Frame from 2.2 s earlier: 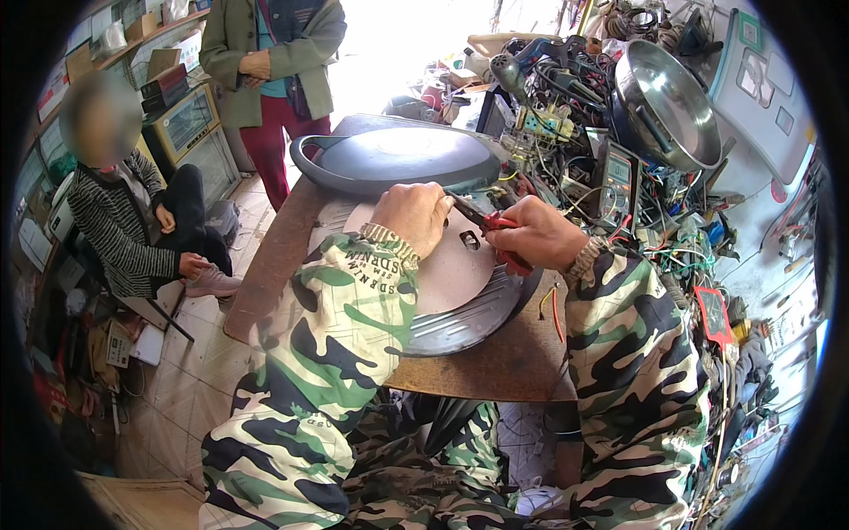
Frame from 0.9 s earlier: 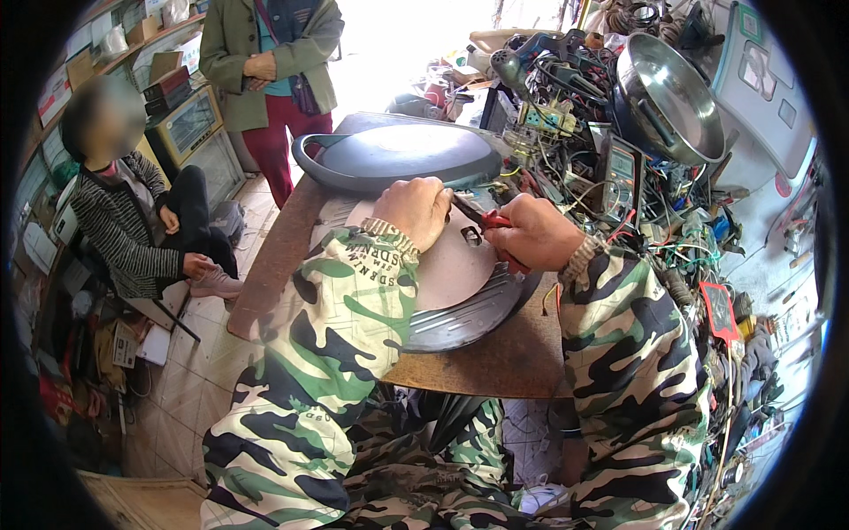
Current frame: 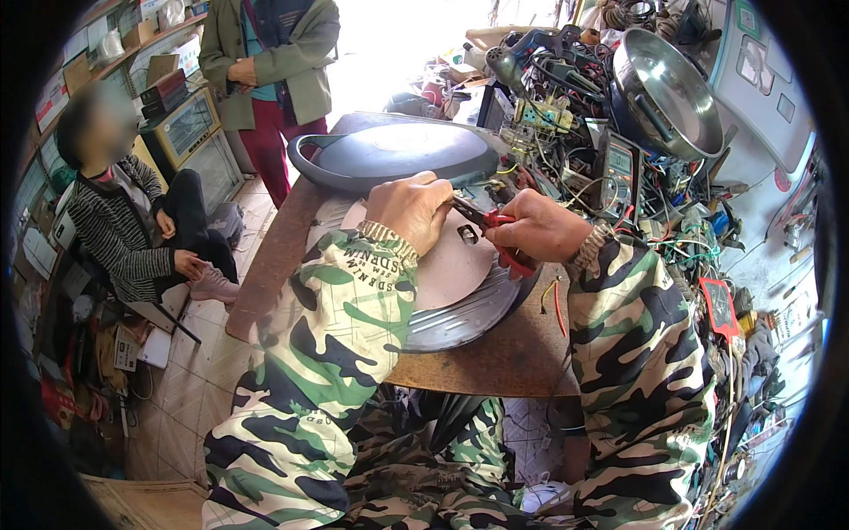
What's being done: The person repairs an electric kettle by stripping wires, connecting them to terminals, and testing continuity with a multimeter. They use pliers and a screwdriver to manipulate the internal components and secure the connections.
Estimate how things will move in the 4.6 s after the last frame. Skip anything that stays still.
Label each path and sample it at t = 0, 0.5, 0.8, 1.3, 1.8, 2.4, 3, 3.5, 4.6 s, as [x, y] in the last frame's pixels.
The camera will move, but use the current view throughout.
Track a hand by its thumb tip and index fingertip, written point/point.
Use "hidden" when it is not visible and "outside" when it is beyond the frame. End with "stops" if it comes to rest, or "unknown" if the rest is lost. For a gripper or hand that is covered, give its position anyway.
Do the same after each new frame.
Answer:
red-handled needle-nose pliers: [490, 220] [491, 223] [494, 220] [493, 219] [492, 218] [492, 221] [560, 209] hidden [554, 232]
right hand: [490, 236]/[504, 251] [487, 239]/[502, 253] [494, 237]/[506, 249] [492, 233]/[504, 252] [490, 232]/[502, 248] [489, 235]/[501, 246] [563, 219]/[572, 223] [487, 193]/[478, 174] [455, 188]/[451, 182]

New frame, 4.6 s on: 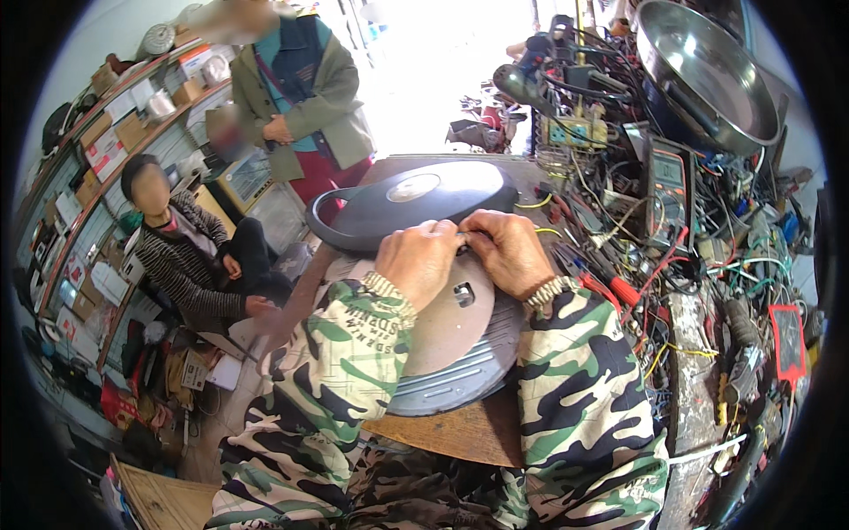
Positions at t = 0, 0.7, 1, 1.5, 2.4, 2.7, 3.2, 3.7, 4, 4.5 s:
blue wire with white insulating sleeve: [462, 238] [455, 242] [461, 243] [461, 245] [480, 242] [477, 242] [473, 243] [462, 242] [460, 244] [452, 244]
left hand: [457, 239]/[445, 239] [450, 245]/[436, 248] [456, 245]/[442, 249] [464, 253]/[449, 245] [483, 254]/[468, 240] [473, 251]/[460, 252] [468, 246]/[453, 253] [457, 247]/[448, 246] [458, 251]/[451, 243] [448, 251]/[447, 238]
right hand: [470, 235]/[467, 228] [463, 239]/[458, 233] [474, 240]/[470, 233] [468, 246]/[467, 237] [488, 243]/[485, 232] [481, 245]/[480, 238] [484, 243]/[481, 236] [474, 246]/[472, 241] [473, 245]/[475, 241] [482, 240]/[483, 239]

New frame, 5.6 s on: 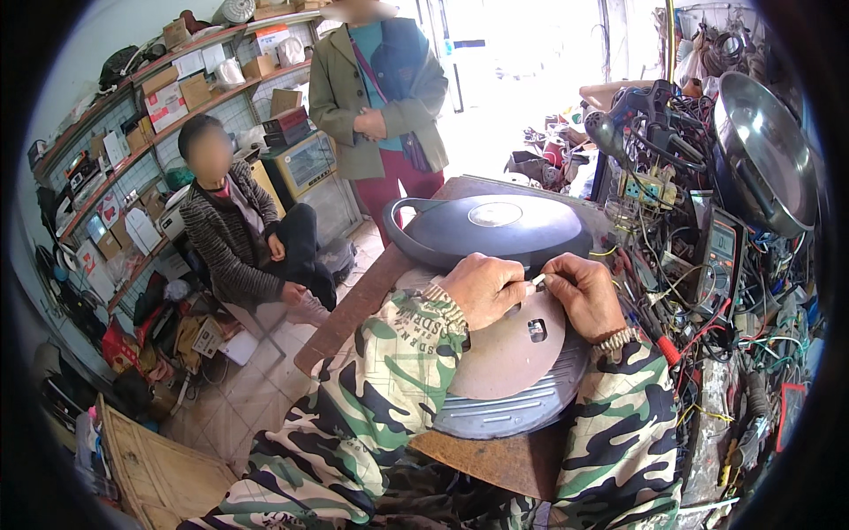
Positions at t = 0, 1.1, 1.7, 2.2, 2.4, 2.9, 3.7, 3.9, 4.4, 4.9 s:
red-handled needle-nose pliers: [636, 334] [636, 334] [636, 334] [636, 334] [636, 334] [630, 352] [644, 247] [514, 281] [354, 293] [294, 335]
blue wire with white insulating sleeve: [535, 281] [539, 286] [507, 293] hidden hidden hidden hidden [510, 284] [509, 290] [511, 292]
left hand: [530, 287]/[511, 292] [533, 299]/[514, 300] [468, 313]/[487, 279] [578, 315]/[594, 301] [630, 334]/[633, 323] [620, 349]/[621, 330] [621, 209]/[630, 193] [474, 311]/[479, 277] [320, 314]/[324, 285] [277, 328]/[327, 316]
right hand: [551, 280]/[548, 276] [552, 282]/[551, 278] [542, 278]/[539, 276] [534, 283]/[530, 275] [514, 272]/[510, 264] [518, 270]/[514, 264] [520, 278]/[518, 272] [539, 276]/[536, 271] [540, 280]/[539, 274] [547, 278]/[545, 274]

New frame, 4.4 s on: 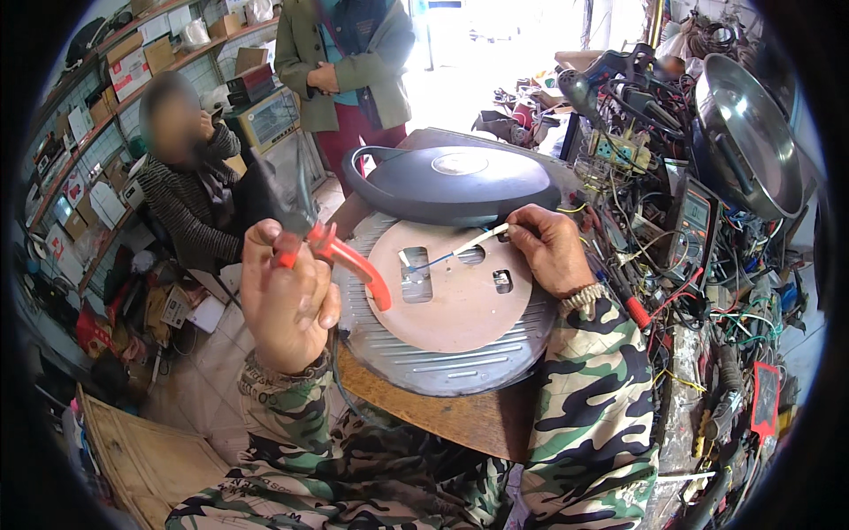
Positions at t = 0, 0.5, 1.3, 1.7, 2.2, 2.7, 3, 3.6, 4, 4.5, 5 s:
red-handled needle-nose pliers: [308, 238] [246, 287] [379, 267] [391, 266] [399, 264] [393, 264] [394, 264] [395, 261] [397, 254] [400, 256] [405, 265]
left hand: [273, 263]/[278, 232] [230, 281]/[280, 263] [381, 281]/[353, 286] [393, 278]/[371, 283] [398, 278]/[372, 282] [395, 279]/[365, 284] [395, 279]/[365, 283] [397, 274]/[374, 279] [396, 269]/[378, 275] [397, 268]/[390, 277] [409, 284]/[389, 284]

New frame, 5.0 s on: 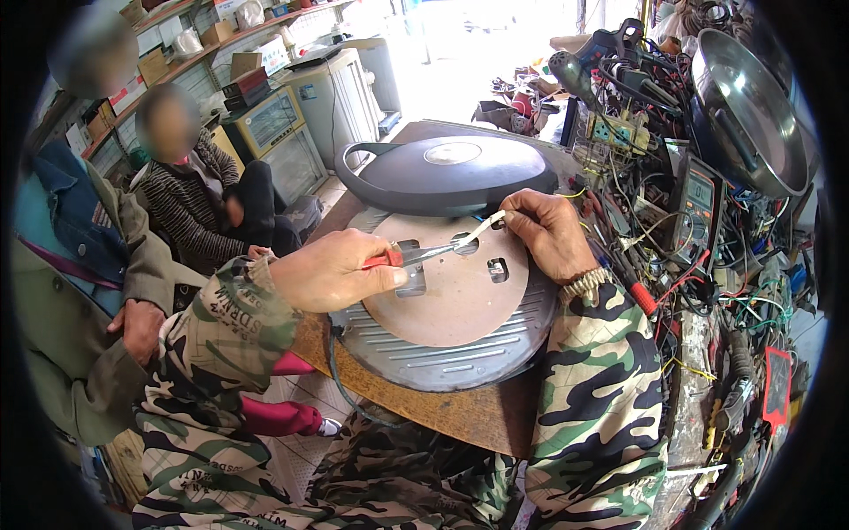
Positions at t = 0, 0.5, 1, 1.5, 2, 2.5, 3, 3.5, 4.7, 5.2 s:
red-handled needle-nose pliers: [398, 258] [412, 290] [411, 293] [403, 295] [398, 292] [402, 297] [401, 301] [399, 294] [600, 244] [616, 280]
blue wire with white insulating sleeve: [478, 231] [481, 248] [478, 248] [467, 250] [473, 241] [471, 247] [471, 250] [469, 242] hidden hidden
left hand: [401, 277]/[383, 278] [406, 311]/[389, 279] [408, 308]/[390, 290] [399, 311]/[383, 294] [396, 311]/[380, 288] [397, 314]/[384, 288] [395, 317]/[386, 289] [398, 313]/[381, 287] [619, 226]/[600, 237] [559, 185]/[550, 171]
right hand: [508, 218]/[506, 215] [508, 221]/[503, 216] [509, 224]/[506, 218] [504, 223]/[500, 218] [507, 224]/[502, 218] [503, 223]/[500, 218] [503, 223]/[502, 218] [499, 222]/[498, 219] [502, 217]/[498, 195] [495, 216]/[492, 209]

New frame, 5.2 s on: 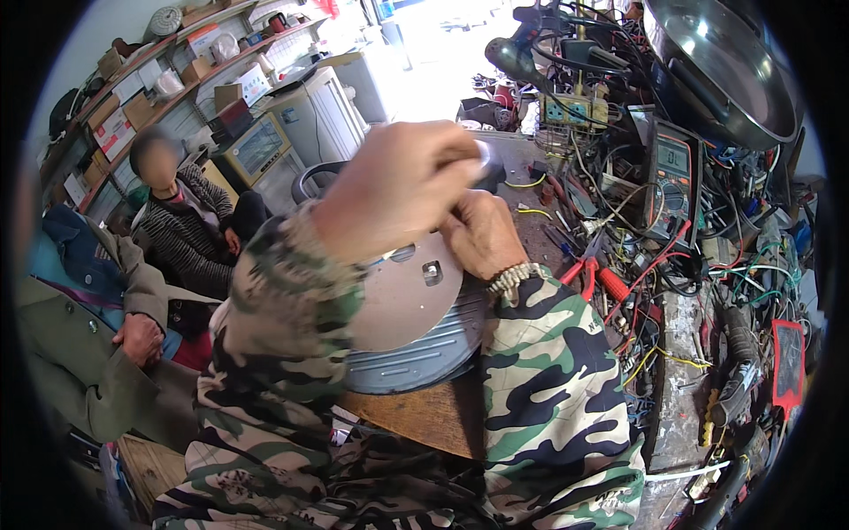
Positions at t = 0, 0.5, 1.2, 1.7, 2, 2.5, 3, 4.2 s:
left hand: [463, 180]/[459, 166] [391, 233]/[390, 232] [397, 233]/[396, 233] [402, 240]/[403, 229] [403, 232]/[400, 224] [401, 237]/[396, 228] [386, 225]/[386, 216] [390, 225]/[385, 216]
right hand: [425, 221]/[424, 213] [431, 227]/[425, 210] [423, 236]/[418, 228] [424, 239]/[423, 233] [425, 234]/[420, 225] [433, 235]/[424, 225] [447, 217]/[435, 205] [589, 102]/[580, 101]

